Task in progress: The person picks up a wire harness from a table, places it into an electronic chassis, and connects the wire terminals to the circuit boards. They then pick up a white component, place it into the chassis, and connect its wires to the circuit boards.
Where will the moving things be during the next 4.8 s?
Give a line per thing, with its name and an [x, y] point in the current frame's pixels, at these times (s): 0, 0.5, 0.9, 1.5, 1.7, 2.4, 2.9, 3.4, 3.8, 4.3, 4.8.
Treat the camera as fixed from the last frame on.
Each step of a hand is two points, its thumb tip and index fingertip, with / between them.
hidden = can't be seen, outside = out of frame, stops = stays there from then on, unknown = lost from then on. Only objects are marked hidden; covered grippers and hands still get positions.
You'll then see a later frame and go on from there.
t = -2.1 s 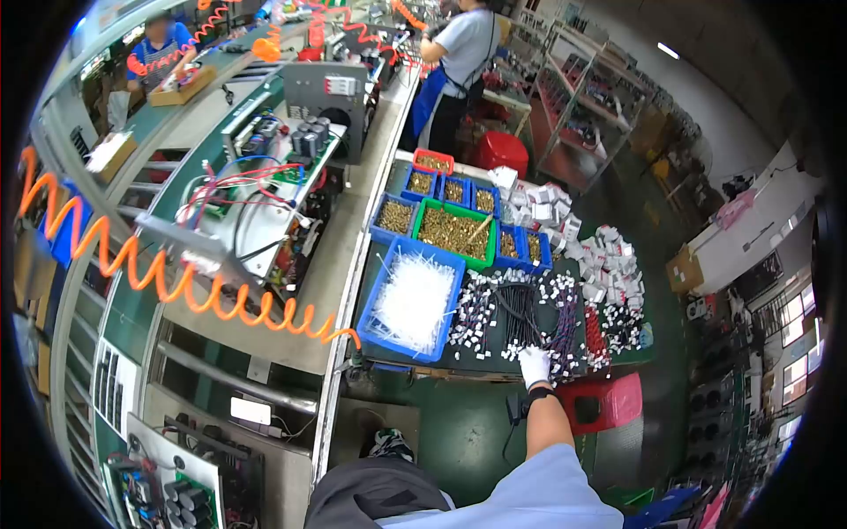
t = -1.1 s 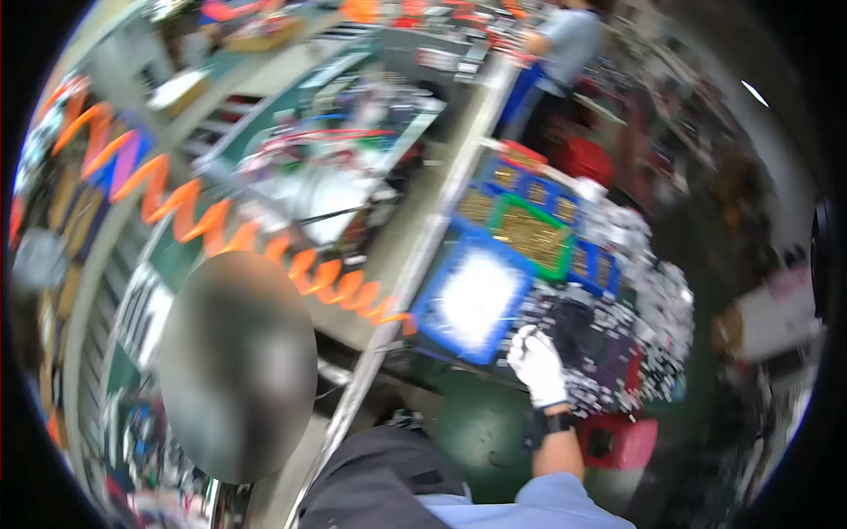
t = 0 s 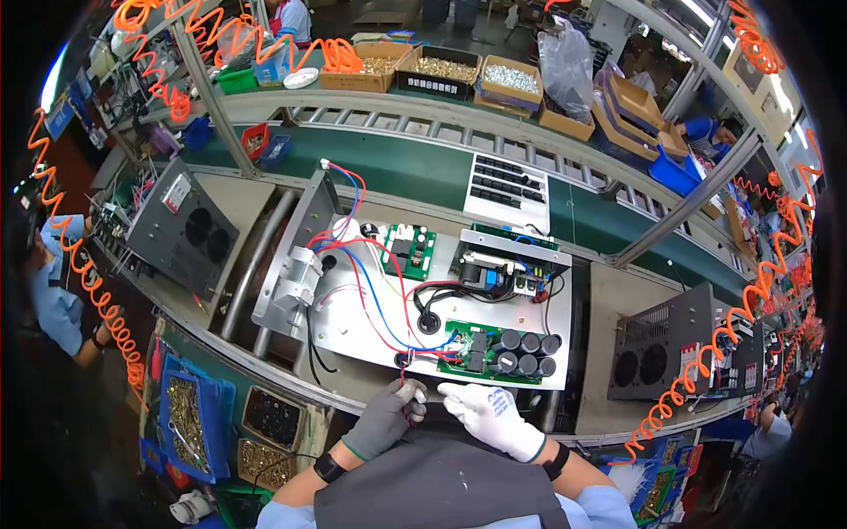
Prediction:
thin wire harness with white connectors: [413, 394] [412, 402] [412, 401] [415, 400] [415, 401] [409, 391] [342, 379] [256, 383] [379, 391] [419, 230] [432, 220]
red and blue wires: [371, 298] [371, 298] [371, 298] [371, 298] [371, 298] [371, 298] [374, 299] [369, 302] [359, 304] [345, 285] [356, 273]
white cable with white plug: hidden hidden hidden hidden hidden hidden [350, 370] [334, 380] [334, 318] [337, 255] [379, 262]
left hand: [410, 385]/[422, 392] [409, 390]/[423, 392] [409, 390]/[424, 393] [412, 390]/[426, 392] [413, 391]/[427, 394] [411, 377]/[404, 360] [340, 354]/[347, 363] [277, 365]/[298, 368] [406, 369]/[410, 371] [425, 225]/[450, 231] [444, 232]/[447, 239]
right hand: [450, 405]/[442, 386] [431, 414]/[434, 419] [425, 415]/[432, 425] [429, 412]/[435, 423] [426, 410]/[429, 423] [441, 408]/[422, 389] [404, 315]/[408, 311] [379, 361]/[397, 335] [387, 365]/[374, 326] [411, 341]/[404, 305] [459, 219]/[456, 210]

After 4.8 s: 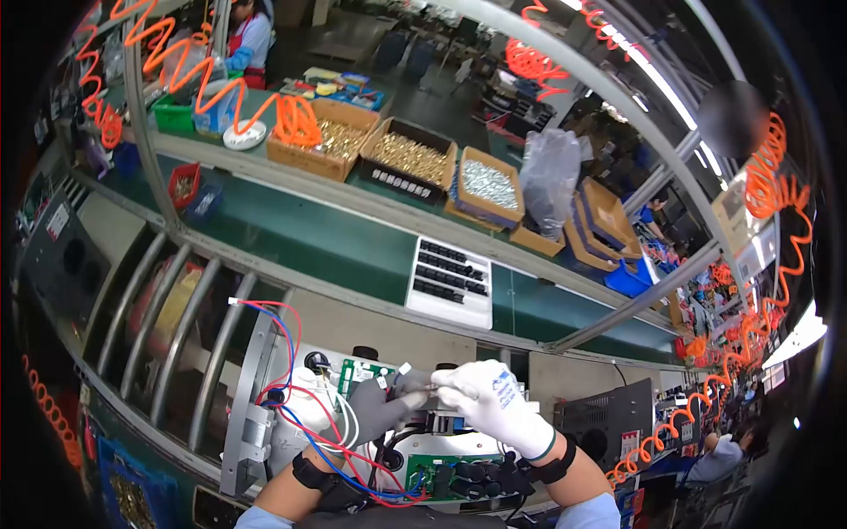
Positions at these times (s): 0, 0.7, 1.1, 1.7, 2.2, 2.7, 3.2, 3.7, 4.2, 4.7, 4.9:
thin wire harness with white connectors: [408, 384] [426, 369] [430, 371] [431, 373] [431, 381] [431, 389] [425, 371] stops
red and blue wires: [331, 450] [333, 445] [334, 443] [333, 441] [335, 439] [343, 446] [340, 443] [336, 430] stops
white cable with white plug: [347, 423] [350, 426] [356, 419] [359, 416] [362, 416] [344, 437] [344, 438] [357, 415] [361, 413] [361, 416] [357, 420]
left hand: [420, 397]/[420, 397] [419, 380]/[424, 366] [417, 381]/[427, 370] [420, 382]/[430, 372] [421, 387]/[434, 376] [441, 395]/[442, 379] [428, 371]/[426, 357] [429, 371]/[424, 372] [433, 372]/[430, 370] [435, 378]/[434, 375] [432, 382]/[431, 373]
right hand: [442, 392]/[438, 381] [477, 373]/[481, 340] [472, 376]/[472, 345] [479, 374]/[478, 347] [479, 378]/[478, 352] [450, 389]/[447, 367] [458, 368]/[461, 355] [485, 373]/[484, 352] stops

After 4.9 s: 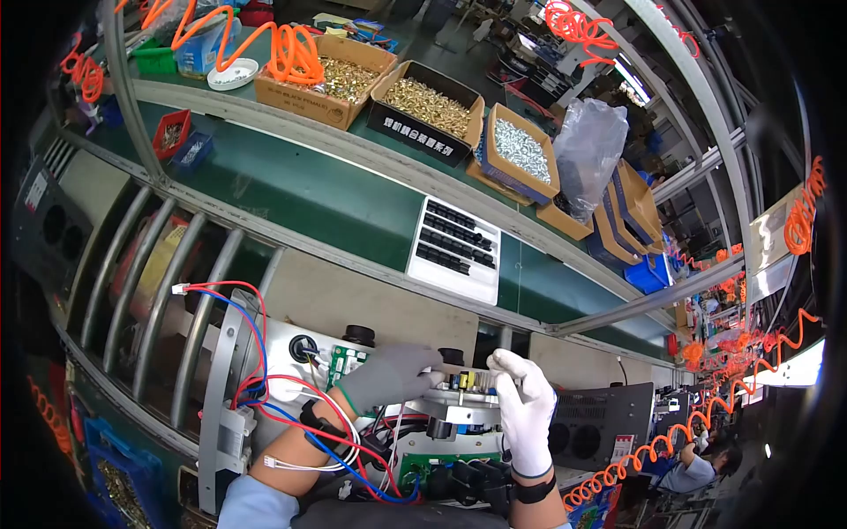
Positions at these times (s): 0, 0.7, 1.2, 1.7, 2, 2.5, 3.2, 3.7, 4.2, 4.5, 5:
thin wire harness with white connectors: [429, 376] [432, 380] [433, 377] [437, 382] [436, 384] [432, 377] [400, 388] stops
red and blue wires: [331, 438] [334, 447] [329, 434] [330, 437] [329, 437] [332, 437] [335, 432] [319, 488] [331, 454] stops
white cable with white plug: [351, 434] [348, 471] [355, 442] [361, 433] [361, 431] [358, 435] [301, 409] hidden hidden hidden hidden
left hand: [438, 381]/[436, 368] [446, 395]/[442, 347] [435, 370]/[440, 363] [438, 375]/[442, 369] [440, 376]/[445, 370] [441, 382]/[445, 372] [336, 520]/[341, 504] [325, 462]/[322, 452] [319, 333]/[313, 317] [317, 344]/[311, 332] [404, 333]/[411, 316]
right hand: [504, 377]/[501, 357] [454, 399]/[457, 386] [495, 380]/[502, 358] [493, 381]/[499, 359] [494, 381]/[498, 361] [497, 376]/[500, 360] [366, 473]/[385, 420] outside/[351, 515] [686, 511]/[687, 487] [671, 504]/[681, 475] [670, 495]/[672, 465]

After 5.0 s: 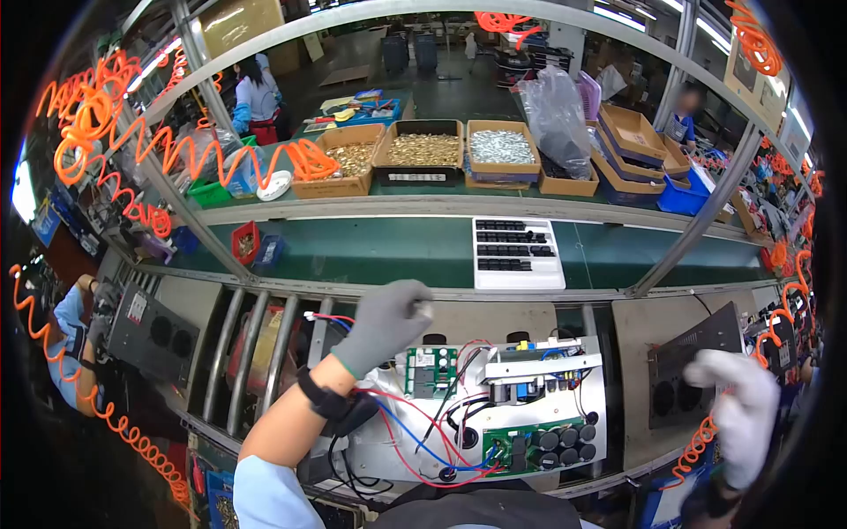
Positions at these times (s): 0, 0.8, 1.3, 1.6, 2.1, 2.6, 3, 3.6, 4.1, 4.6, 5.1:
left hand: [425, 310]/[427, 297] [424, 357]/[432, 352] [389, 353]/[391, 350] [394, 354]/[400, 347] [399, 354]/[404, 350] [396, 347]/[398, 345] [390, 355]/[395, 355] [399, 358]/[400, 357] [467, 351]/[454, 343] [458, 355]/[451, 352] [384, 351]/[386, 349]
right hand: [718, 406]/[706, 365] [464, 351]/[452, 338] [521, 340]/[512, 314] [607, 311]/[595, 288] [648, 335]/[637, 301] [554, 314]/[547, 299] [570, 320]/[560, 306] [566, 321]/[556, 311] [567, 324]/[559, 312] [586, 336]/[574, 321] [690, 246]/[670, 225]

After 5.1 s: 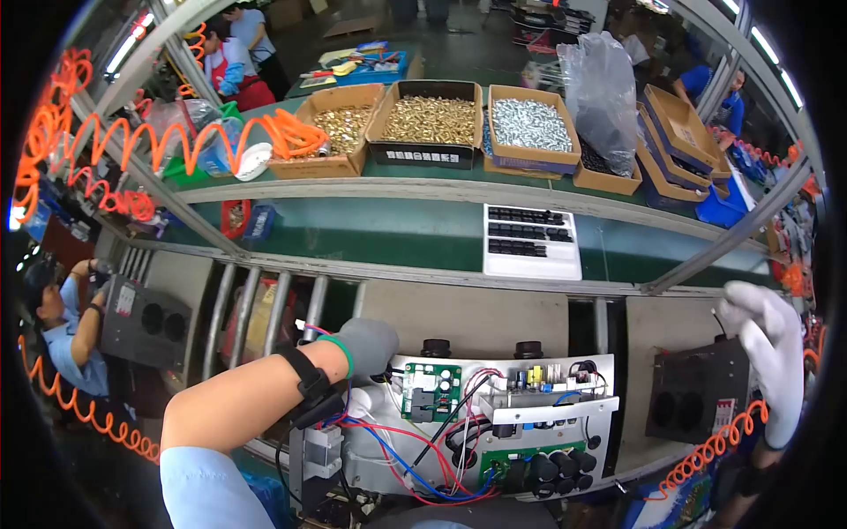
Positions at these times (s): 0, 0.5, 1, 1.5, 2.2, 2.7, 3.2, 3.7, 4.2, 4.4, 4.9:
left hand: [379, 365]/[382, 360] [399, 375]/[402, 371] [398, 371]/[399, 367] [383, 337]/[381, 330] [446, 391]/[439, 385] [427, 404]/[427, 397] [418, 459]/[425, 445] [401, 488]/[411, 475] [396, 485]/[402, 478] [398, 484]/[407, 475] [393, 389]/[389, 379]
right hand: [751, 336]/[736, 296] [469, 345]/[473, 348] [469, 373]/[470, 364] [511, 353]/[514, 348] [447, 383]/[454, 387] [448, 383]/[443, 385] [442, 385]/[446, 386] [462, 403]/[478, 397] [459, 406]/[479, 400] [463, 408]/[478, 398] [520, 413]/[514, 392]

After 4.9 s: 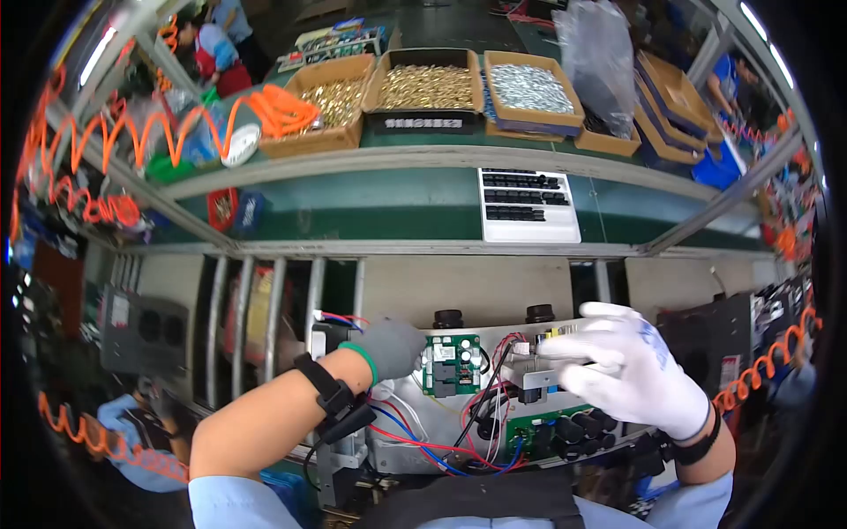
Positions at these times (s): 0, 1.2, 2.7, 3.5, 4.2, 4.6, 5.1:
white cable with white plug: hidden [409, 342] [404, 340] [422, 346] [427, 368] [416, 374] [407, 370]
left hand: [412, 366]/[406, 355] [421, 348]/[406, 337] [421, 352]/[413, 351] [428, 353]/[417, 354] [423, 379]/[423, 371] [415, 375]/[411, 372] [417, 370]/[404, 371]
right hand: [563, 374]/[554, 353] [603, 371]/[599, 358] [596, 365]/[595, 350] [597, 366]/[597, 352] [595, 364]/[594, 350] [596, 374]/[597, 358] [599, 364]/[597, 351]

